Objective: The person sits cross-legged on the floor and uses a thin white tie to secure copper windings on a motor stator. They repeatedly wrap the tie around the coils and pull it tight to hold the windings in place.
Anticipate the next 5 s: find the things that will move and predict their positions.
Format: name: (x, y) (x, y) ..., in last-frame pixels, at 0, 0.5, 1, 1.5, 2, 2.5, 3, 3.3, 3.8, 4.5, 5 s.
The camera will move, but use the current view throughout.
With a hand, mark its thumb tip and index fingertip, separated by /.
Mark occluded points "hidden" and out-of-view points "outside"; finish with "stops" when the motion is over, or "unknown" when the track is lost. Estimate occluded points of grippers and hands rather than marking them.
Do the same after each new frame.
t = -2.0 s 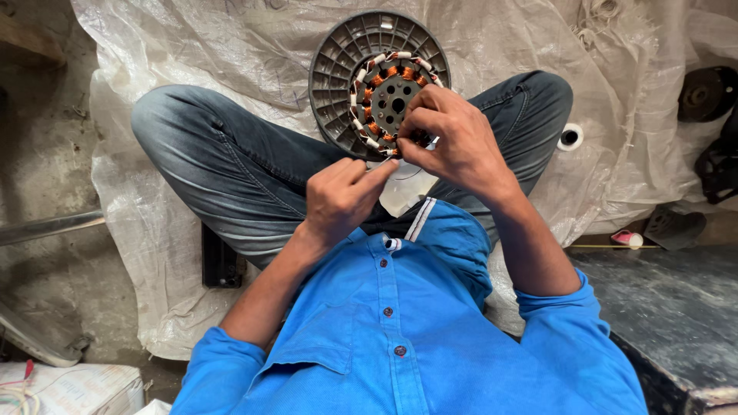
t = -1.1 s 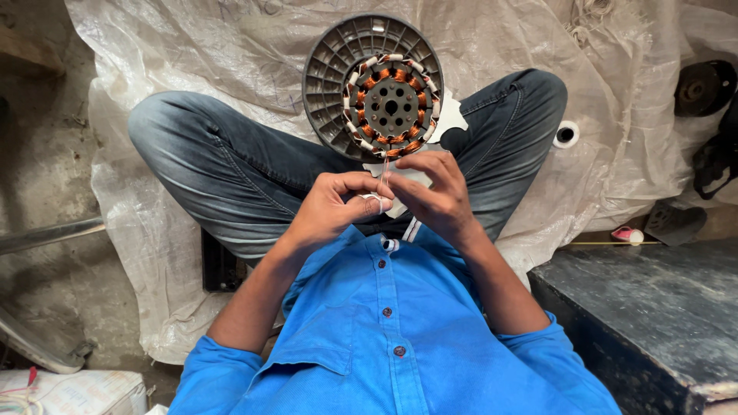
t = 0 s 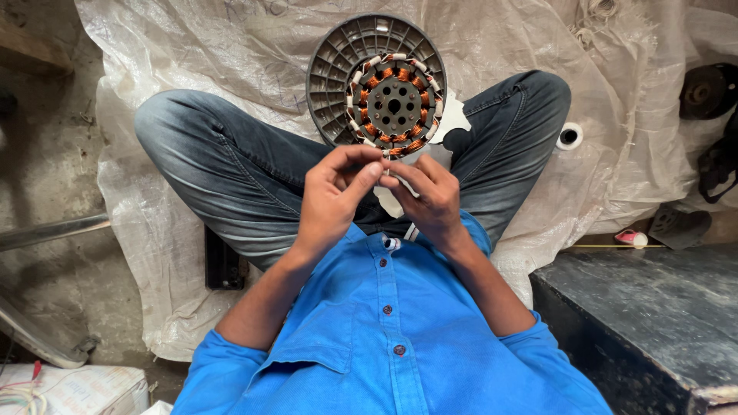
thin white tie string: (386, 165) (385, 153) (377, 157) (389, 146) (385, 207) (391, 200) (391, 200) (402, 190) (394, 187) (405, 207) (404, 201)
left hand: (374, 167)/(380, 155) (374, 153)/(379, 143) (385, 165)/(386, 147) (392, 160)/(385, 155) (392, 158)/(395, 141) (377, 162)/(388, 150) (378, 159)/(385, 148) (379, 159)/(390, 148) (376, 157)/(387, 147) (404, 225)/(410, 207) (416, 219)/(414, 202)
right hand: (386, 179)/(388, 161) (385, 165)/(388, 152) (392, 170)/(394, 163) (393, 204)/(393, 191) (381, 244)/(376, 238) (390, 257)/(386, 247) (391, 260)/(388, 249) (414, 253)/(411, 240) (396, 247)/(401, 245) (438, 217)/(443, 209) (419, 212)/(428, 205)

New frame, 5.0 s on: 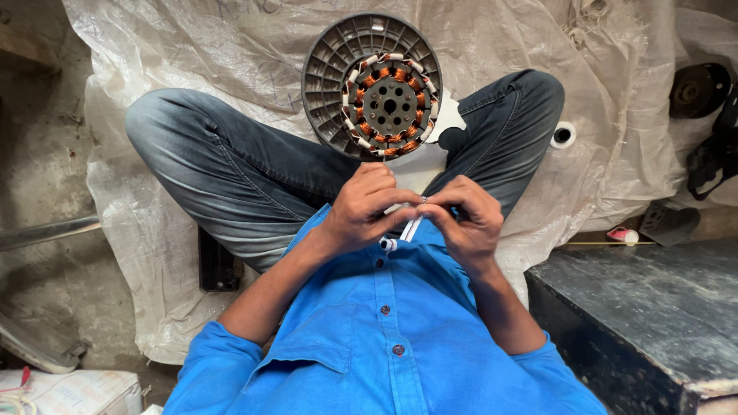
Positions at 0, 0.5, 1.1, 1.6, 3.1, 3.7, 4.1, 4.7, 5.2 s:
thin white tie string: (406, 198) (404, 195) (392, 180) (374, 161) (385, 177) (393, 182) (393, 167) (388, 188) (396, 178)
left hand: (417, 217)/(416, 199) (393, 198)/(394, 191) (399, 203)/(397, 197) (395, 194)/(392, 180) (405, 218)/(402, 216) (383, 183)/(387, 170) (382, 168)/(387, 150) (388, 161)/(387, 149) (386, 161)/(391, 148)
right hand: (420, 209)/(429, 202) (428, 205)/(433, 198) (407, 143)/(417, 141) (401, 141)/(410, 137) (391, 190)/(394, 174) (418, 195)/(408, 189) (393, 194)/(389, 183) (379, 224)/(374, 217) (405, 216)/(401, 213)

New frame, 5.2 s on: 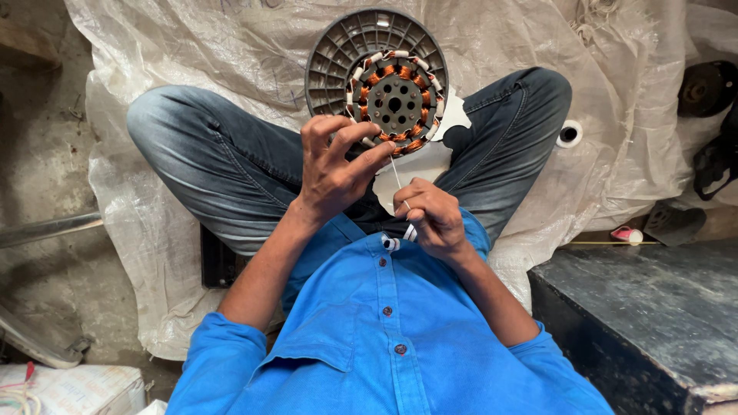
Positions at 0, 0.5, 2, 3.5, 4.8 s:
thin white tie string: (397, 178) (394, 177) (383, 168) stops
left hand: (387, 160)/(392, 147) (387, 161)/(385, 146) (402, 212)/(398, 190) (397, 198)/(391, 190) (391, 192)/(395, 175)
right hand: (405, 216)/(401, 213) (399, 214)/(397, 215) (405, 199)/(404, 184) (410, 181)/(413, 168) (404, 134)/(415, 133)

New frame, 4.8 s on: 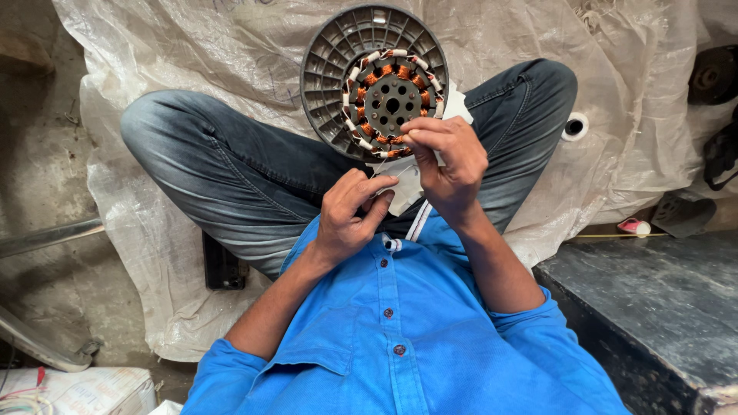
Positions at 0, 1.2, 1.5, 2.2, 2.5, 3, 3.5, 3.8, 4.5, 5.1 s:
thin white tie string: (379, 167) (380, 163) (381, 161) (387, 163) (386, 184) (382, 159) (398, 180) (393, 194) (393, 203) (398, 209)
left hand: (391, 195)/(395, 177) (388, 191)/(387, 175) (382, 179)/(382, 166) (395, 177)/(394, 170) (398, 223)/(399, 216) (383, 183)/(382, 160) (383, 173)/(383, 161) (377, 165)/(376, 154) (379, 175)/(390, 160) (390, 158)/(390, 143)
right hand: (402, 136)/(414, 135) (396, 147)/(408, 144) (392, 132)/(395, 127) (391, 144)/(395, 123) (408, 174)/(401, 162) (434, 183)/(436, 176) (429, 207)/(424, 202) (411, 243)/(407, 239) (406, 273)/(399, 271) (435, 314)/(426, 311)

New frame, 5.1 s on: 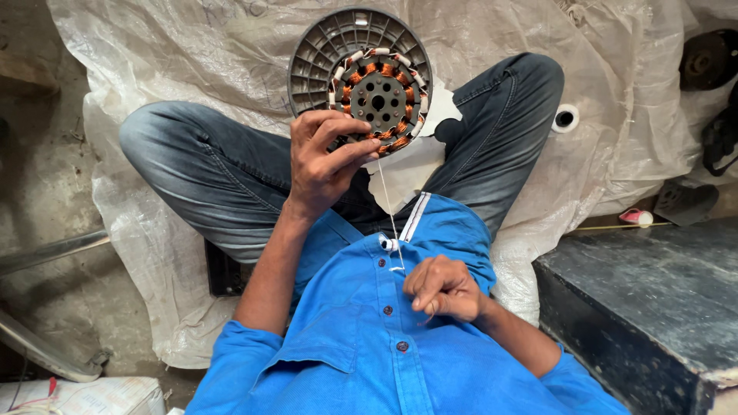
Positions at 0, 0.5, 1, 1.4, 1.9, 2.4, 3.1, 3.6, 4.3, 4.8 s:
thin white tie string: (389, 207) (376, 171) (378, 183) (381, 186) (387, 183) (382, 178) (380, 169) (374, 173) (360, 183) (379, 165)
left hand: (379, 159)/(378, 143) (401, 225)/(410, 207) (379, 189)/(377, 186) (384, 194)/(382, 191) (384, 190)/(378, 188) (382, 189)/(372, 176) (373, 168)/(377, 155) (376, 170)/(375, 155) (387, 207)/(390, 208) (368, 172)/(366, 159)
right hand: (430, 311)/(420, 308) (443, 191)/(441, 188) (396, 194)/(398, 182) (398, 184)/(408, 182) (395, 138)/(402, 139) (386, 135)/(391, 133) (393, 128)/(396, 119) (391, 135)/(390, 123) (393, 184)/(386, 175) (417, 196)/(415, 190)

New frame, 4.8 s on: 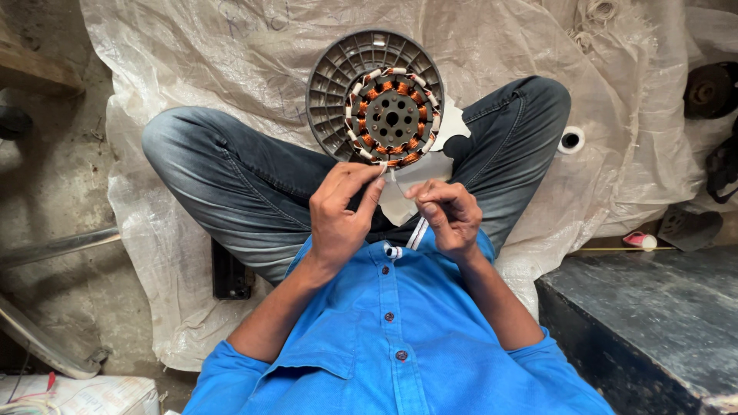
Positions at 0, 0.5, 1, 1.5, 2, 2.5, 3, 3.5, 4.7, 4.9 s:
thin white tie string: (391, 174) (385, 197) (385, 206) (393, 198) (396, 199) (403, 201) (411, 219) (385, 174) (395, 210) (397, 201)
left hand: (380, 181)/(379, 168) (377, 170)/(378, 158) (383, 174)/(383, 159) (373, 175)/(389, 164) (362, 170)/(380, 161) (398, 221)/(415, 208) (408, 216)/(417, 204) (416, 237)/(415, 224) (382, 210)/(383, 202) (395, 214)/(392, 202)
right hand: (426, 206)/(425, 200) (399, 229)/(394, 226) (388, 246)/(382, 247) (402, 228)/(391, 233) (409, 235)/(398, 243) (414, 230)/(409, 223) (454, 247)/(446, 242) (452, 248)/(444, 239) (433, 209)/(438, 203) (420, 214)/(426, 206)

